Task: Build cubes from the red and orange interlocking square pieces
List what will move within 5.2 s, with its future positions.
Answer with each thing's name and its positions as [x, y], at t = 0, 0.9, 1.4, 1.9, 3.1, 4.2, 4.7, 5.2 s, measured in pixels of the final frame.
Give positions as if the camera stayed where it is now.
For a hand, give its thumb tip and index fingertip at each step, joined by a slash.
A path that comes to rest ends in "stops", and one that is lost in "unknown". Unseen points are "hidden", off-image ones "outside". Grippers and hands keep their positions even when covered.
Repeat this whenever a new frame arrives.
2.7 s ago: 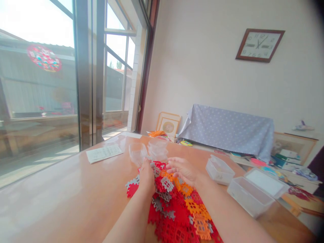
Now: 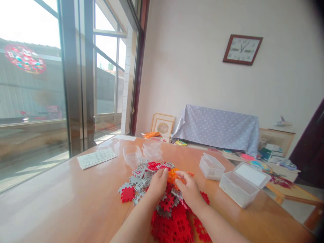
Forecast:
left hand: [168, 169]/[170, 176] [176, 188]/[170, 178] [171, 183]/[168, 181] [161, 162]/[167, 171] [168, 168]/[166, 178] [181, 195]/[171, 174] [162, 174]/[162, 168] [159, 168]/[154, 161]
right hand: [177, 180]/[176, 173] [179, 171]/[181, 169] [177, 172]/[177, 171] [170, 162]/[168, 165] outside/[181, 201] [175, 178]/[177, 174] [169, 169]/[167, 164] [199, 233]/[194, 193]

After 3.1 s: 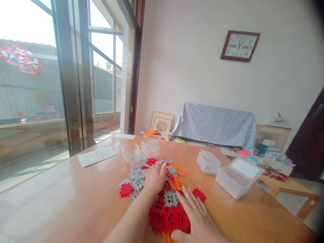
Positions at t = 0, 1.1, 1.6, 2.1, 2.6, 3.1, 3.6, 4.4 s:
left hand: [166, 164]/[164, 173] [178, 188]/[169, 169] [161, 170]/[160, 164] [157, 164]/[152, 158] [165, 170]/[165, 166] [162, 173]/[164, 169] [161, 171]/[162, 169] [171, 170]/[165, 165]
right hand: [178, 236]/[178, 195] [173, 173]/[175, 169] [167, 165]/[165, 160] [195, 222]/[191, 187] [189, 198]/[190, 180] [176, 194]/[178, 178] [176, 185]/[175, 179] [188, 200]/[185, 179]

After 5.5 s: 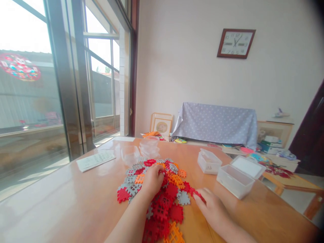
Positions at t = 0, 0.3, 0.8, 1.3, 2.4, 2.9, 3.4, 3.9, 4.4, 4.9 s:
pile of red, orange and grey interlocking pieces: [159, 194] [157, 194] [153, 191] [152, 190] [155, 186] [156, 186] [159, 184] [165, 182] [170, 183] [169, 185]
red window square piece: [198, 196] [181, 177] hidden hidden hidden hidden hidden hidden hidden hidden
left hand: [159, 175]/[164, 172] [153, 168]/[155, 165] [148, 160]/[149, 163] [151, 165]/[151, 171] [154, 164]/[155, 170] [155, 164]/[156, 169] [175, 209]/[173, 174] [168, 182]/[168, 179] [165, 166]/[162, 171] [160, 165]/[159, 164]
right hand: [196, 195]/[196, 201] [180, 175]/[179, 179] outside/[150, 205] [162, 207]/[157, 203] [165, 203]/[164, 198] [175, 171]/[176, 165] [184, 209]/[181, 179] [185, 187]/[182, 189] [189, 177]/[186, 173] [193, 178]/[191, 178]

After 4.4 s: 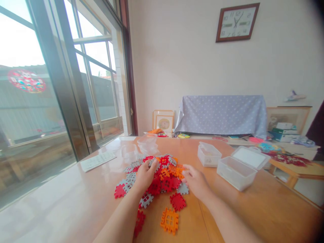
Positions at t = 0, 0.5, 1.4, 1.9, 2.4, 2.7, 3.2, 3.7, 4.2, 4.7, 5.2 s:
orange square piece: hidden [180, 173] [180, 173] [180, 173] [179, 171] [180, 177] [190, 184] [194, 192] [195, 193] [198, 198] [198, 198]
orange lattice square piece: [165, 173] [165, 173] [165, 173] [165, 173] [165, 173] [165, 173] [165, 173] [165, 173] [166, 180] [170, 175] [189, 175]
left hand: [157, 162]/[156, 167] [153, 161]/[153, 160] [160, 168]/[159, 163] [156, 167]/[157, 163] [169, 171]/[169, 167] [172, 177]/[169, 172] [171, 174]/[170, 168] [162, 174]/[165, 171] [166, 185]/[168, 174] [171, 176]/[171, 168] [178, 169]/[184, 168]
right hand: [183, 172]/[181, 167] [189, 172]/[187, 172] [186, 179]/[183, 167] [182, 179]/[181, 170] [181, 177]/[181, 165] [179, 187]/[176, 168] [187, 193]/[189, 185] [198, 201]/[194, 186] [198, 203]/[200, 190] [193, 196]/[197, 186] [189, 183]/[187, 160]

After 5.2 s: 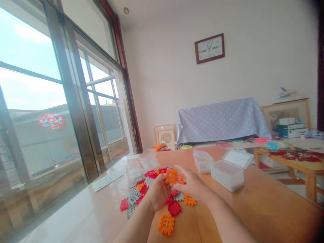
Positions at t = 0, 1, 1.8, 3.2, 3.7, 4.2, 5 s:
orange lattice square piece: [172, 178] [189, 198] [190, 200] hidden hidden hidden hidden
orange window square piece: [167, 225] [167, 225] [167, 218] [174, 192] [174, 192] [190, 194] [188, 196]
left hand: [168, 175]/[173, 175] [165, 188]/[166, 190] [171, 229]/[166, 215] unknown
right hand: [177, 186]/[175, 167] [193, 207]/[191, 195] [187, 195]/[186, 193] [171, 203]/[168, 188] [174, 203]/[170, 188] [191, 200]/[189, 189] [192, 208]/[190, 198]

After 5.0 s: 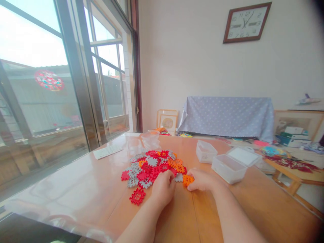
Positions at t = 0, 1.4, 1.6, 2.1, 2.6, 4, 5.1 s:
orange lattice square piece: [142, 163] [142, 163] [140, 163] [142, 157] [144, 151] [191, 173] [190, 181]
left hand: [171, 182]/[174, 182] [151, 177]/[155, 174] [133, 166]/[135, 162] [138, 165]/[137, 161] [140, 155]/[140, 152] [180, 168]/[178, 166] [185, 176]/[184, 174]
right hand: [190, 190]/[189, 181] [173, 191]/[171, 189] [168, 192]/[166, 189] [167, 194]/[163, 190] [167, 192]/[163, 186] [192, 176]/[188, 164] [197, 180]/[196, 178]

